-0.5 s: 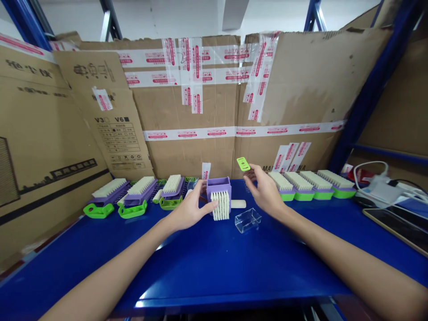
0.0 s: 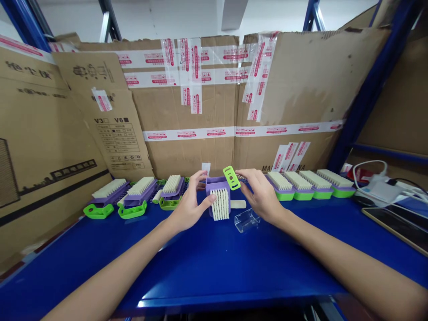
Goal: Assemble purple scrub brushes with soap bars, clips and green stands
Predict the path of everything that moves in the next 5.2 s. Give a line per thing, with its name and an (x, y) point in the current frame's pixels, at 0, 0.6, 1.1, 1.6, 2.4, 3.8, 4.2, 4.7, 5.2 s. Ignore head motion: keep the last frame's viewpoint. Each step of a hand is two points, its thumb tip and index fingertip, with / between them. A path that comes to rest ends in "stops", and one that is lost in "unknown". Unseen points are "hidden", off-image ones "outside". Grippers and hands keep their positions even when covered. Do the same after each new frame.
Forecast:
purple scrub brush with white bristles: (218, 197) (219, 198) (219, 198) (220, 203) (221, 205) stops
green plate with metal spring: (231, 177) (238, 135) (242, 155) (251, 154) (227, 168) (217, 187) (217, 184) stops
left hand: (214, 195)/(207, 172) (212, 179)/(213, 161) (221, 195)/(215, 178) (219, 196)/(217, 182) (221, 200)/(222, 188) (210, 189)/(207, 174) (211, 187)/(211, 177) stops
right hand: (241, 183)/(234, 173) (235, 153)/(236, 142) (233, 168)/(237, 155) (238, 168)/(248, 151) (225, 187)/(225, 164) (225, 191)/(213, 183) (225, 191)/(214, 180) (224, 190)/(214, 181) (227, 187)/(220, 180)

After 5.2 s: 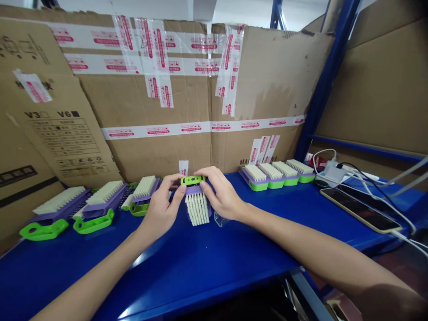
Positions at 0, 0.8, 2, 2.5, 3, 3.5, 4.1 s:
green plate with metal spring: (193, 180) (193, 180) (194, 180) (194, 175) (198, 167) (195, 172) (195, 177)
right hand: (201, 184)/(194, 178) (201, 184)/(194, 176) (200, 186)/(194, 176) (203, 179)/(198, 171) (209, 173)/(201, 165) (207, 175)/(197, 173) (204, 177)/(198, 177)

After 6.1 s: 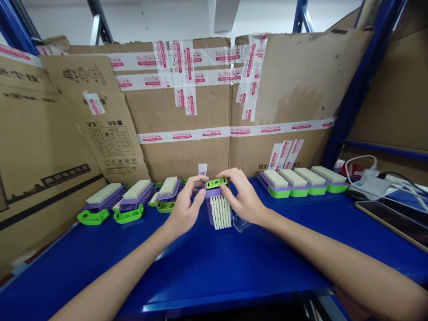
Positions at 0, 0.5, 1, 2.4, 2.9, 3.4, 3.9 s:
right hand: (223, 185)/(217, 180) (221, 186)/(219, 180) (220, 186)/(220, 184) (220, 190)/(221, 193) (219, 190)/(221, 195) (220, 190)/(217, 188) (220, 190)/(220, 194)

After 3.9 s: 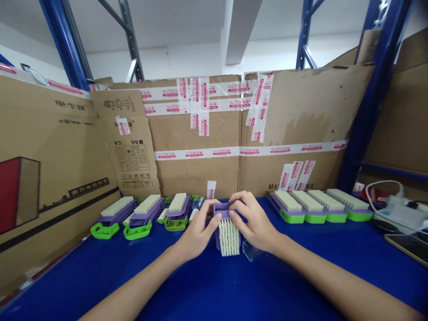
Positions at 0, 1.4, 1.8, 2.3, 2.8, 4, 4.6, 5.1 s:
left hand: (220, 213)/(222, 205) (219, 214)/(226, 213) (219, 215)/(226, 214) (217, 214)/(219, 210) (217, 214)/(221, 207) (217, 214)/(217, 202) (230, 231)/(221, 205) (231, 229)/(219, 206)
right hand: (231, 212)/(230, 216) (231, 212)/(232, 216) (231, 213)/(229, 215) (231, 212)/(228, 208) (231, 211)/(229, 212) (230, 212)/(231, 210) (241, 200)/(238, 199) (239, 229)/(242, 224)

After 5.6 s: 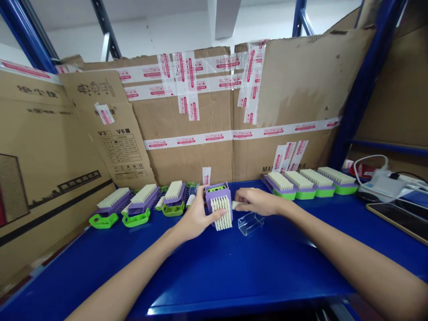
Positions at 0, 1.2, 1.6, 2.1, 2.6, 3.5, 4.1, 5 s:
purple scrub brush with white bristles: (219, 207) (225, 210) (226, 210) (226, 211) (226, 210) (227, 213) stops
green plate with metal spring: (216, 189) (223, 192) (224, 191) (223, 191) (223, 192) (223, 193) (224, 192) (227, 193)
white soap bar: (238, 206) (227, 182) (228, 180) (224, 185) (226, 182) (222, 188) (224, 187) (227, 181)
left hand: (225, 209)/(214, 190) (229, 215)/(221, 187) (228, 214)/(222, 185) (228, 214)/(220, 186) (228, 215)/(221, 186) (229, 217)/(221, 188) (226, 211)/(222, 187) (227, 213)/(224, 189)
right hand: (236, 207)/(239, 206) (233, 186)/(226, 176) (234, 182)/(233, 173) (230, 186)/(230, 178) (230, 186)/(234, 181) (230, 189)/(222, 182) (229, 186)/(224, 180) (228, 186)/(234, 182)

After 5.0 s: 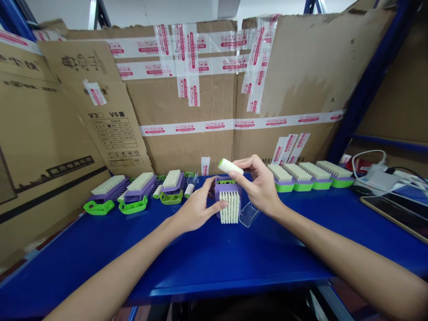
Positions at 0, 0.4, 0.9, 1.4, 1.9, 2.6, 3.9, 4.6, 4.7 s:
purple scrub brush with white bristles: (229, 201) (229, 203) (229, 203) (229, 203) (229, 206) (226, 205) (213, 202) stops
white soap bar: (231, 168) (229, 172) (229, 176) (228, 178) (229, 180) (233, 177) (231, 182) stops
left hand: (227, 202)/(223, 178) (228, 203)/(224, 179) (227, 203)/(223, 180) (224, 199)/(221, 176) (239, 209)/(224, 185) (231, 195)/(228, 182) (225, 201)/(221, 187) (228, 204)/(221, 188) (228, 203)/(221, 187)
right hand: (229, 174)/(236, 171) (229, 177)/(223, 168) (230, 179)/(222, 172) (225, 181)/(223, 174) (220, 185)/(216, 171) (233, 170)/(226, 173) (224, 213)/(220, 175) (223, 212)/(222, 179) (223, 212)/(222, 179)

